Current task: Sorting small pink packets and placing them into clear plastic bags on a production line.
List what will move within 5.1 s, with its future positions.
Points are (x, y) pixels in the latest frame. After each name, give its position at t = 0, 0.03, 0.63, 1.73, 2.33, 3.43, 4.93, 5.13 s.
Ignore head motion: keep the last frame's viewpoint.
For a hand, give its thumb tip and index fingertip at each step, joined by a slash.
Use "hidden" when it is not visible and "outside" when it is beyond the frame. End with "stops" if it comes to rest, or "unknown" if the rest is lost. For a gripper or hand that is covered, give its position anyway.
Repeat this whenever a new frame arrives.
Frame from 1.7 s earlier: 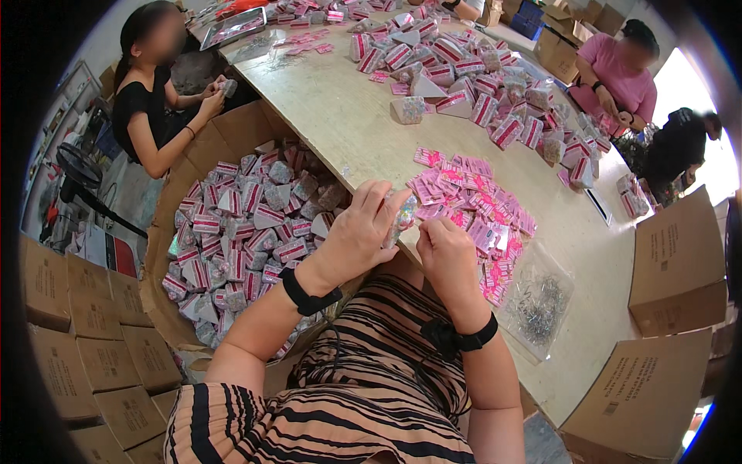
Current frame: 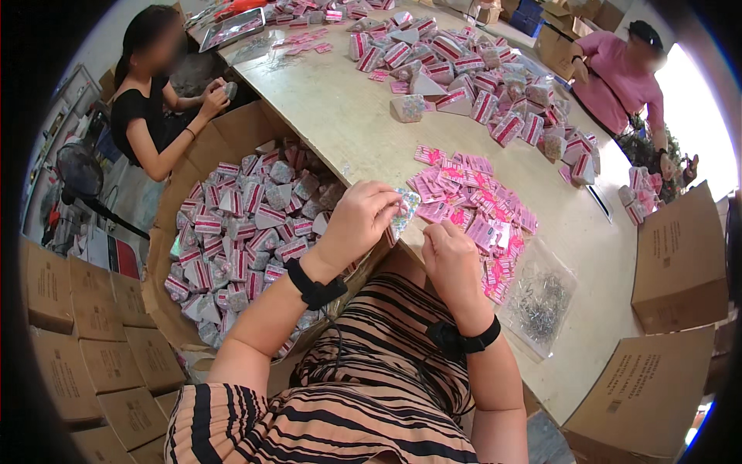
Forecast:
wrapped cake-slice packet with pink stripes: (402, 212) (403, 212) (402, 213) (404, 215) (402, 216) (407, 218) (414, 220) (418, 222)
left hand: (397, 210)/(397, 197) (397, 209)/(397, 197) (401, 205)/(397, 201) (402, 210)/(397, 210) (403, 205)/(398, 205) (409, 245)/(411, 182) (411, 249)/(423, 189) (416, 251)/(427, 189)
right hand: (428, 238)/(429, 237) (428, 239)/(429, 237) (425, 241)/(426, 237) (418, 239)/(420, 238) (423, 242)/(425, 242) (434, 228)/(434, 223) (446, 222)/(447, 220) (448, 221)/(451, 220)

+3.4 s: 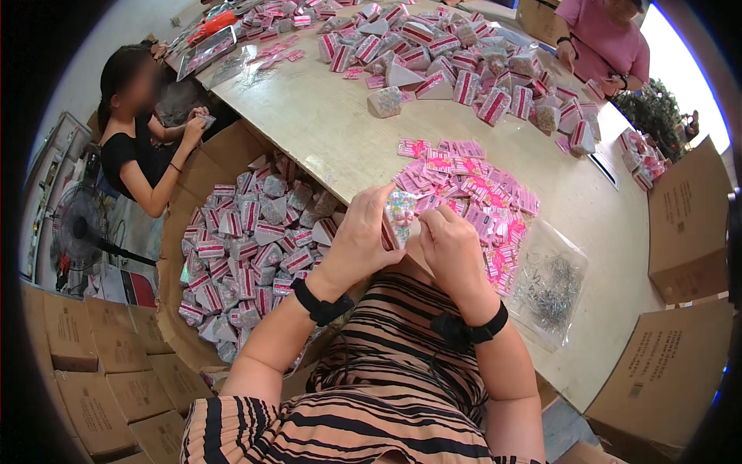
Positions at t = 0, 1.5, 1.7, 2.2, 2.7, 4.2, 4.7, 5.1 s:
wrapped cake-slice packet with pink stripes: (398, 217) (404, 220) (407, 221) (414, 231) (491, 165) (472, 111) stops
small pink tag: (420, 218) (429, 216) (432, 218) (475, 190) (514, 165) (436, 111) stops
left hand: (402, 245)/(393, 181) (403, 250)/(403, 188) (409, 252)/(407, 188) (419, 261)/(417, 196) (446, 256)/(445, 191) (540, 273)/(539, 269) (494, 247)/(495, 261) (422, 190)/(414, 184)
right hand: (424, 225)/(423, 221) (434, 219)/(435, 216) (436, 218)/(439, 216) (431, 227)/(438, 230) (510, 131)/(514, 133) (559, 257)/(563, 255) (505, 252)/(503, 243) (460, 183)/(459, 181)

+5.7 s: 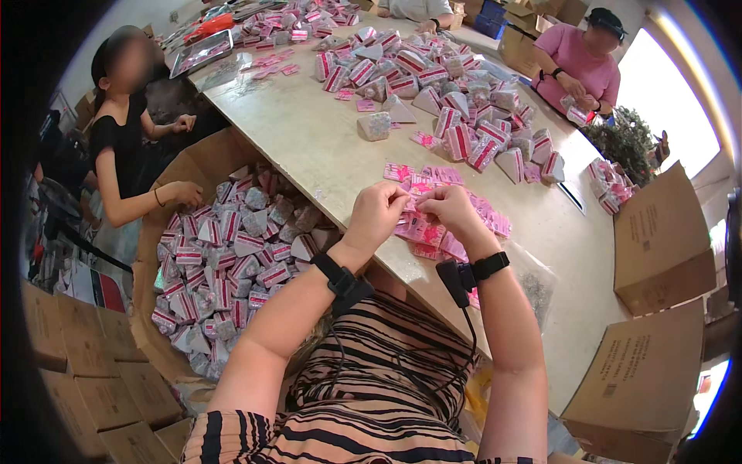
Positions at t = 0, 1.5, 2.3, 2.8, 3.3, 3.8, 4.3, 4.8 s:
wrapped cake-slice packet with pink stripes: hidden hidden hidden hidden (285, 244) (314, 218) (313, 224) (316, 227)
small pink tag: (410, 205) (436, 262) (401, 295) (397, 311) (400, 301) (341, 234) hidden hidden
left hand: (408, 197)/(405, 193) (434, 244)/(443, 233) (388, 269)/(385, 283) (317, 257)/(303, 237) (281, 249)/(279, 234) (321, 241)/(302, 196) (326, 245)/(302, 198) (326, 247)/(308, 198)
right hand: (420, 203)/(418, 206) (446, 243)/(440, 245) (410, 299)/(410, 293) (404, 305)/(403, 299) (404, 287)/(403, 283) (352, 236)/(351, 232) stops

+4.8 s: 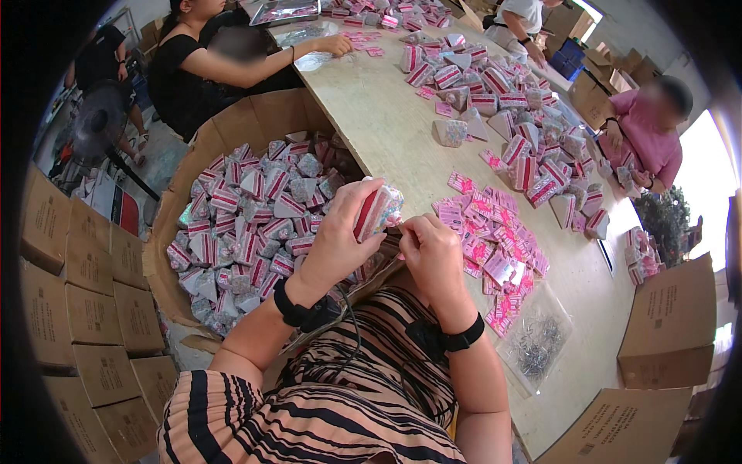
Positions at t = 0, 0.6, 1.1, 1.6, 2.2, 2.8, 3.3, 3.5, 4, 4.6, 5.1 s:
wrapped cake-slice packet with pink stripes: (378, 211) (381, 211) (374, 216) (401, 221) hidden hidden hidden hidden hidden hidden hidden
small pink tag: hidden hidden hidden hidden (447, 223) (451, 223) (450, 205) (451, 201) (475, 224) (466, 252) (444, 274)
left hand: (380, 234)/(381, 181) (377, 234)/(390, 186) (376, 238)/(380, 183) (406, 244)/(404, 192) (441, 239)/(449, 207) (449, 236)/(454, 210) (453, 217)/(456, 191) (461, 205)/(463, 191) (457, 208)/(477, 223) (476, 243)/(480, 238) (458, 253)/(461, 250)
right hand: (408, 232)/(408, 228) (404, 235)/(408, 234) (404, 237)/(405, 228) (427, 231)/(434, 235) (554, 279)/(556, 266) (529, 328)/(530, 324) (561, 315)/(562, 310) (566, 306)/(567, 302) (502, 248)/(507, 242) (491, 250)/(500, 240) (474, 258)/(470, 254)

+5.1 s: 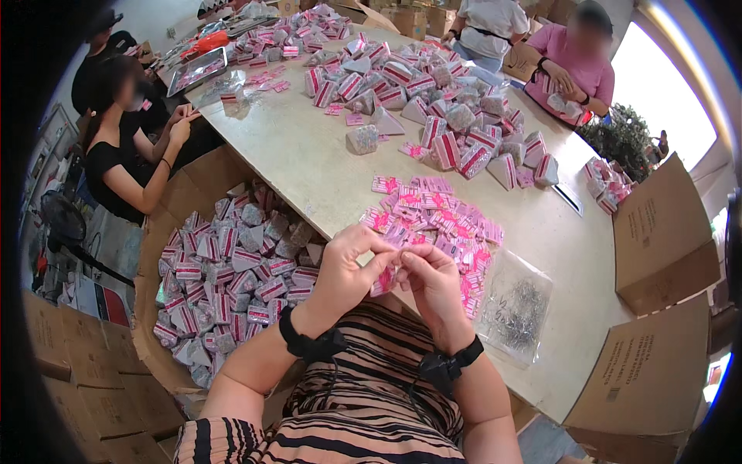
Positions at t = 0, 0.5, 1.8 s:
small pink tag: (384, 278) (366, 293) (377, 281)
left hand: (389, 254)/(391, 251) (359, 282)/(363, 276) (360, 309)/(360, 307)
right hand: (410, 253)/(406, 251) (385, 270)/(378, 270) (375, 312)/(365, 304)

